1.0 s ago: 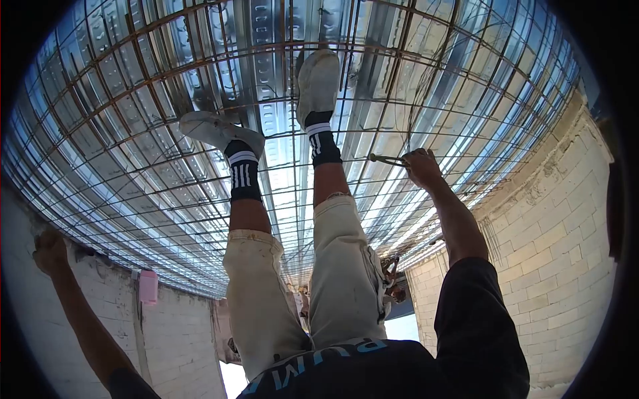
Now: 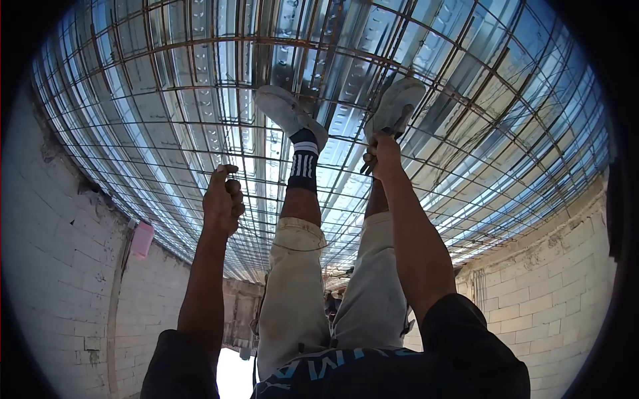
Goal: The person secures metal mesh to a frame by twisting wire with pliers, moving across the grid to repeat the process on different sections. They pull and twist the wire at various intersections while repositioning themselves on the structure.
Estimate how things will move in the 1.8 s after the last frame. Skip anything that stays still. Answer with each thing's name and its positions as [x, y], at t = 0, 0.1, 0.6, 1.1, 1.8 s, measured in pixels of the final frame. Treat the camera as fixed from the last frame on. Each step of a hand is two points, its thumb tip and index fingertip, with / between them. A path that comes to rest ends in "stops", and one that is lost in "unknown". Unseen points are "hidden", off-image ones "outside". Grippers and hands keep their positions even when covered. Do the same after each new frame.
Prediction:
metal pliers: [373, 157] [362, 138] [332, 135] [352, 103] [399, 99]
thin tie wire: [285, 244] [292, 235] [299, 187] [316, 167] [406, 182]
left hand: [221, 170]/[235, 172] [249, 153]/[262, 154] [280, 132]/[299, 124] [293, 142]/[311, 138] [367, 108]/[376, 111]
right hand: [372, 131]/[372, 133] [361, 114]/[362, 116] [300, 148]/[304, 141] [321, 127]/[326, 123] [382, 107]/[376, 107]

